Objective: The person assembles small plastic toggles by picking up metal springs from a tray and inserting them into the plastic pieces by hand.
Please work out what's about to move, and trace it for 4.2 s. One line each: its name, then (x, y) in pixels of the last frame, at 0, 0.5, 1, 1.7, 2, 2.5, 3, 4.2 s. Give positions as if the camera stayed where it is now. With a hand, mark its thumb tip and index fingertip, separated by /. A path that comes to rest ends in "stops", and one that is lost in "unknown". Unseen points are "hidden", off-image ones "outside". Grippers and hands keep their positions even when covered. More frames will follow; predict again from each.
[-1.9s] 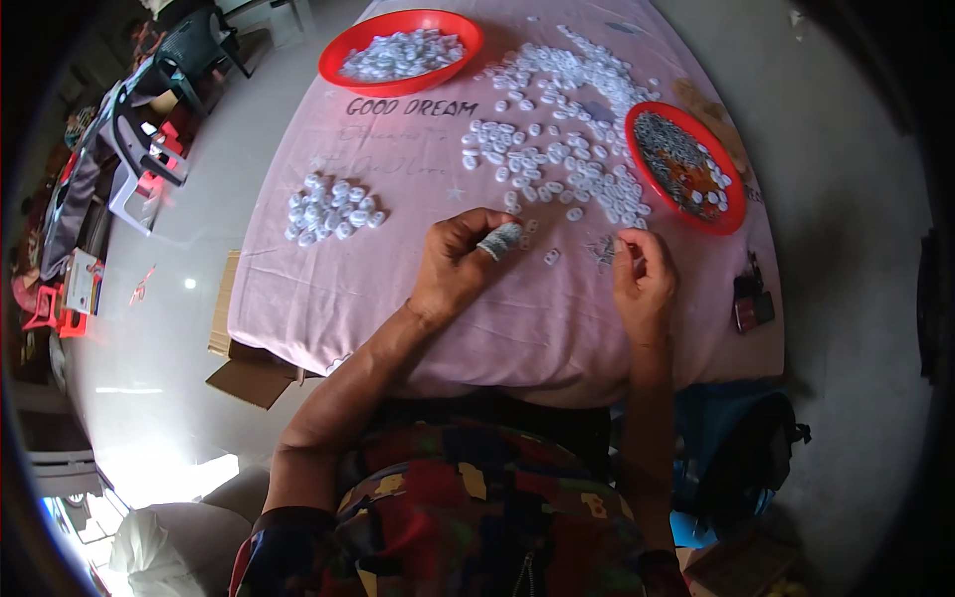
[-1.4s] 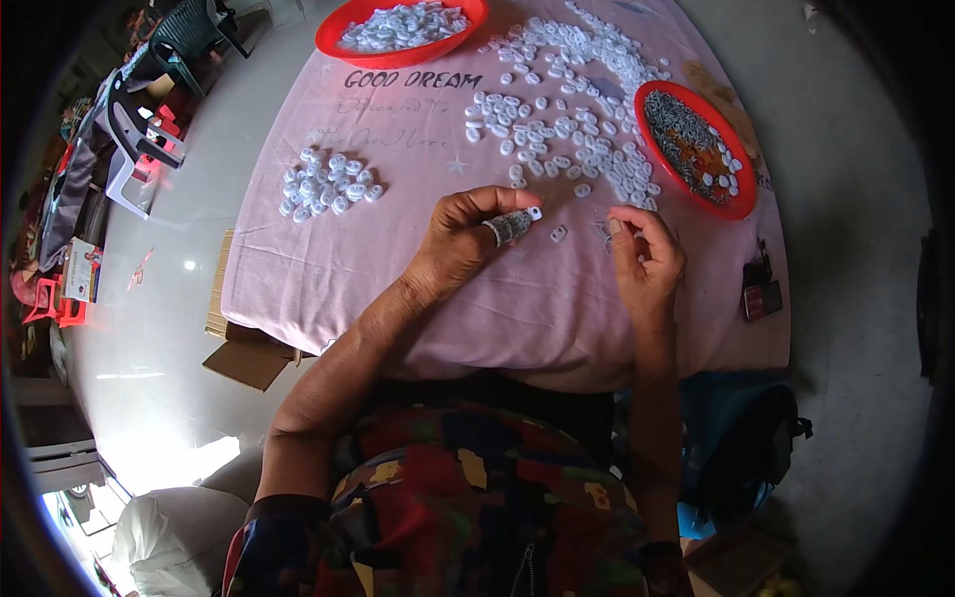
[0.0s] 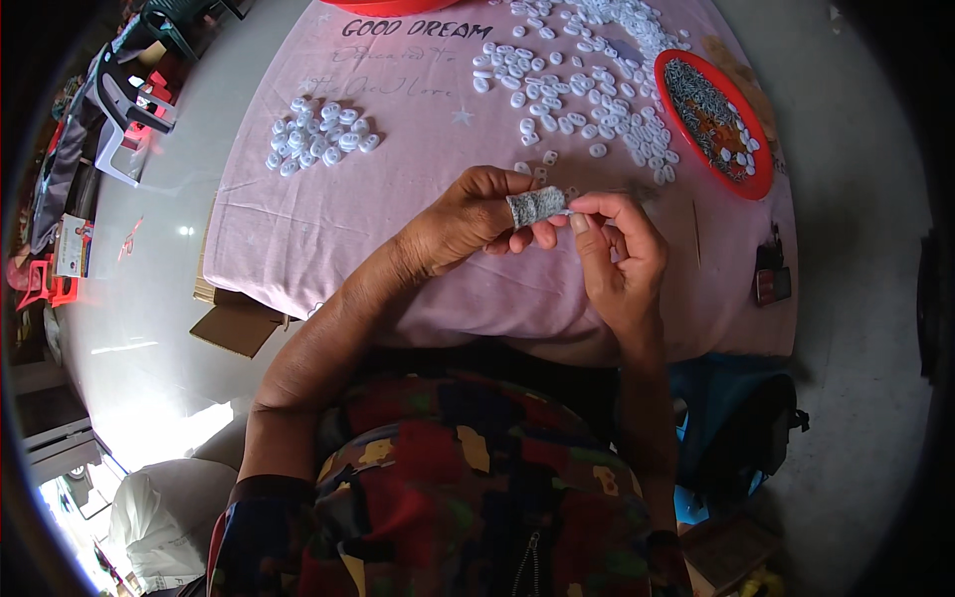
small white plastic toggle insert: (566, 212) (567, 210) (566, 208) (573, 201) (568, 200) (552, 203) (561, 225) (569, 241)
left hand: (540, 207)/(558, 209) (536, 218)/(561, 201) (529, 213)/(556, 199) (552, 210)/(571, 210) (547, 203)/(564, 194) (526, 196)/(546, 192) (536, 223)/(563, 217) (536, 240)/(569, 243)
right hand: (582, 221)/(578, 208) (579, 225)/(579, 203) (577, 224)/(574, 197) (582, 213)/(583, 201) (579, 211)/(577, 197) (586, 238)/(585, 226) (598, 229)/(599, 221) (594, 237)/(593, 228)

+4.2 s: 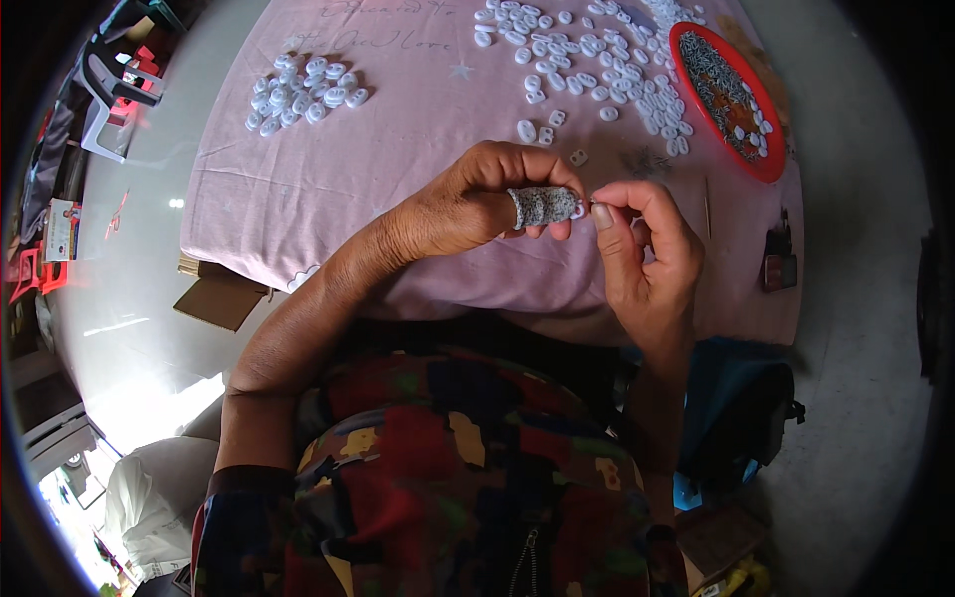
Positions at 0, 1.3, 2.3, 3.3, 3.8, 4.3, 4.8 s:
small white plastic toggle insert: (577, 209) (577, 219) (575, 223) (575, 219) (574, 218) (563, 205) (557, 191)
thin metal spring: (589, 201) (585, 211) (582, 218) (583, 209) (581, 209) (575, 195) (568, 180)
left hand: (540, 206)/(577, 210) (554, 217)/(566, 208) (545, 217)/(565, 209) (532, 216)/(570, 212) (532, 215)/(564, 213) (531, 202)/(561, 201) (535, 188)/(554, 191)
right hand: (606, 205)/(606, 195) (606, 212)/(607, 205) (605, 217)/(606, 210) (594, 215)/(593, 205) (597, 212)/(597, 209) (579, 209)/(578, 200) (850, 337)/(841, 283)

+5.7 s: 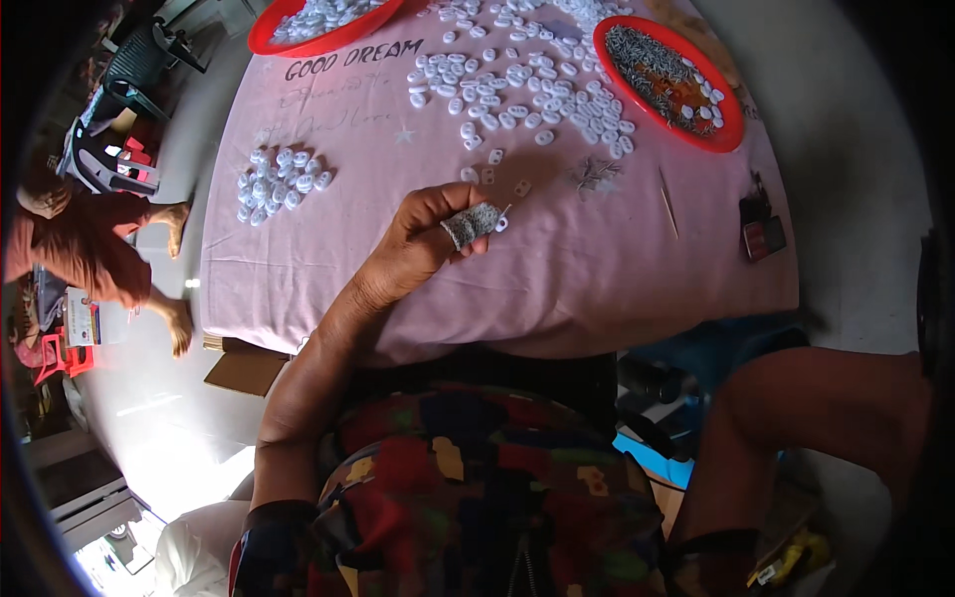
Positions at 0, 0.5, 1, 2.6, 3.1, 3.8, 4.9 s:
small white plastic toggle insert: (500, 224) (477, 225) (510, 213) (494, 223) (494, 226) (491, 217) hidden
thin metal spring: (507, 210) (483, 211) (514, 199) (499, 211) hidden hidden hidden
left hand: (484, 218)/(497, 221) (464, 227)/(484, 224) (470, 214)/(488, 204) (466, 238)/(492, 223) (465, 242)/(491, 229) (467, 218)/(490, 218) (449, 207)/(474, 201)

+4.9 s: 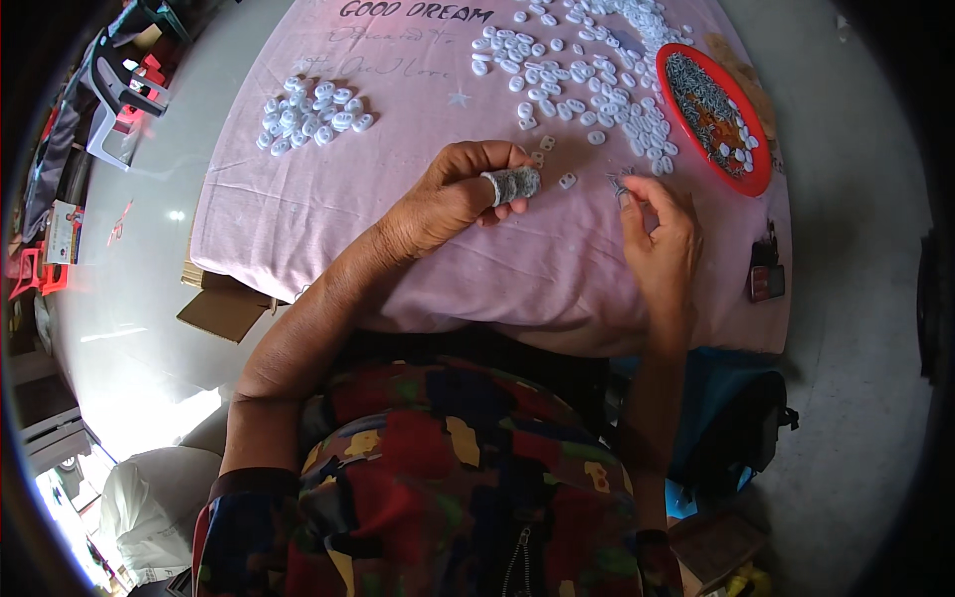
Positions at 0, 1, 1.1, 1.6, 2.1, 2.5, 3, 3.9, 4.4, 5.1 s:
small white plastic toggle insert: hidden (558, 188) (558, 186) (545, 181) (546, 186) (554, 193) (558, 197) (555, 197) (559, 203) (566, 222)
left hand: (514, 181)/(537, 181) (520, 194)/(555, 178) (523, 197)/(555, 179) (522, 183)/(540, 183) (520, 187)/(542, 188) (522, 197)/(548, 190) (506, 214)/(550, 192) (505, 212)/(550, 194) (514, 215)/(555, 202) (526, 230)/(561, 227)
right hand: (636, 198)/(635, 181) (566, 198)/(570, 191) (564, 199)/(568, 196) (634, 180)/(635, 166) (624, 183)/(627, 176) (626, 191)/(627, 182) (626, 201)/(620, 188) (624, 204)/(625, 193) (628, 201)/(628, 190) (582, 230)/(582, 219)

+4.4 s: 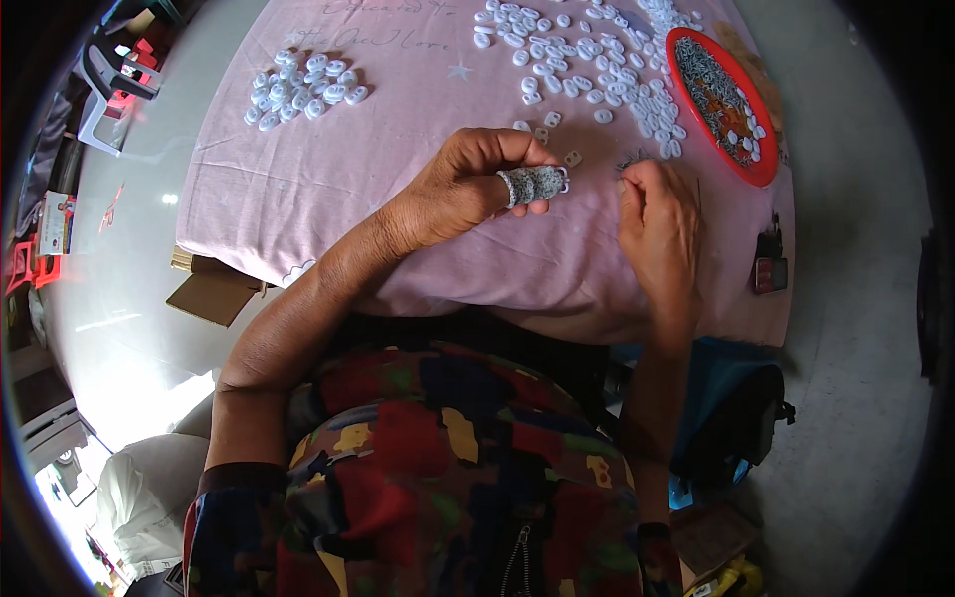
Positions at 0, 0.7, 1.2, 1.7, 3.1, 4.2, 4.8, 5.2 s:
small white plastic toggle insert: (564, 181) (571, 201) (570, 204) (568, 207) (567, 210) (565, 206) stops
left hand: (516, 192)/(560, 180) (528, 209)/(566, 206) (525, 211)/(565, 208) (525, 217)/(563, 212) (516, 218)/(561, 211) (510, 211)/(558, 209) (514, 213)/(558, 212) (522, 215)/(558, 208)
right hand: (634, 183)/(635, 171) (588, 210)/(589, 198) (592, 216)/(591, 205) (585, 211)/(587, 199) (581, 224)/(589, 222) (582, 219)/(584, 201) (587, 215)/(591, 205) (577, 210)/(578, 205)

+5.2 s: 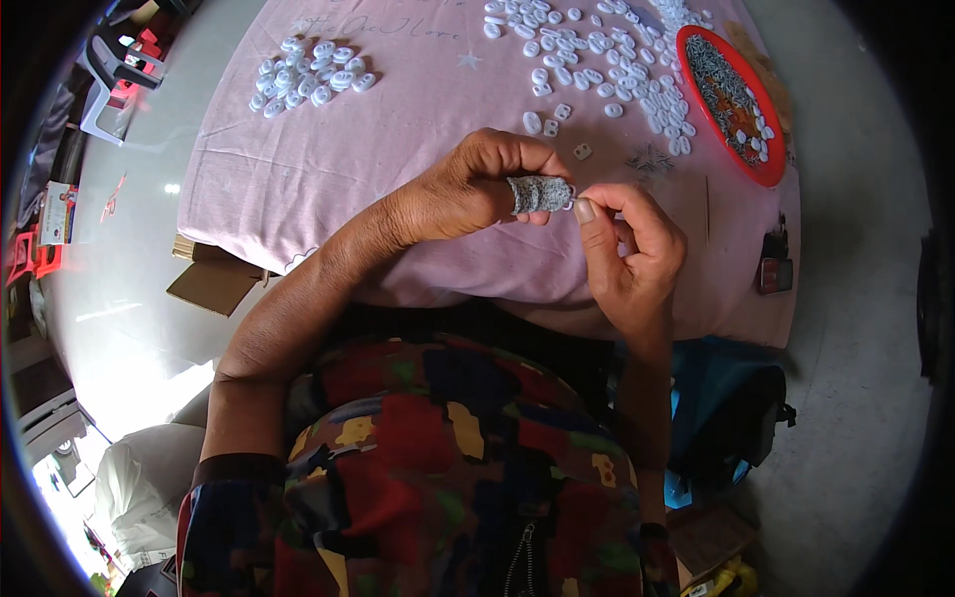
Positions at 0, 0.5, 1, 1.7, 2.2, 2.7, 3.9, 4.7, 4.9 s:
white oval plastic toggle shell: (531, 122) (531, 122) (531, 122) (531, 122) (539, 129) (597, 174) (593, 165) (583, 165) (576, 168)
thin metal spring: (576, 197) (574, 196) (572, 195) (542, 149) (518, 115) (553, 160) (569, 171) (566, 168) hidden
left hand: (533, 207)/(569, 201) (539, 188)/(565, 186) (536, 203)/(564, 197) (531, 199)/(561, 194) (481, 115)/(495, 126) (516, 160)/(533, 165) (510, 190)/(546, 176) (521, 184)/(543, 170) (519, 183)/(541, 170)
right hand: (589, 204)/(590, 199) (588, 197)/(587, 187) (586, 201)/(589, 197) (581, 199)/(581, 190) (553, 143)/(552, 118) (602, 181)/(584, 152) (604, 173)/(595, 160) (592, 177)/(589, 164) (584, 179)/(584, 168)

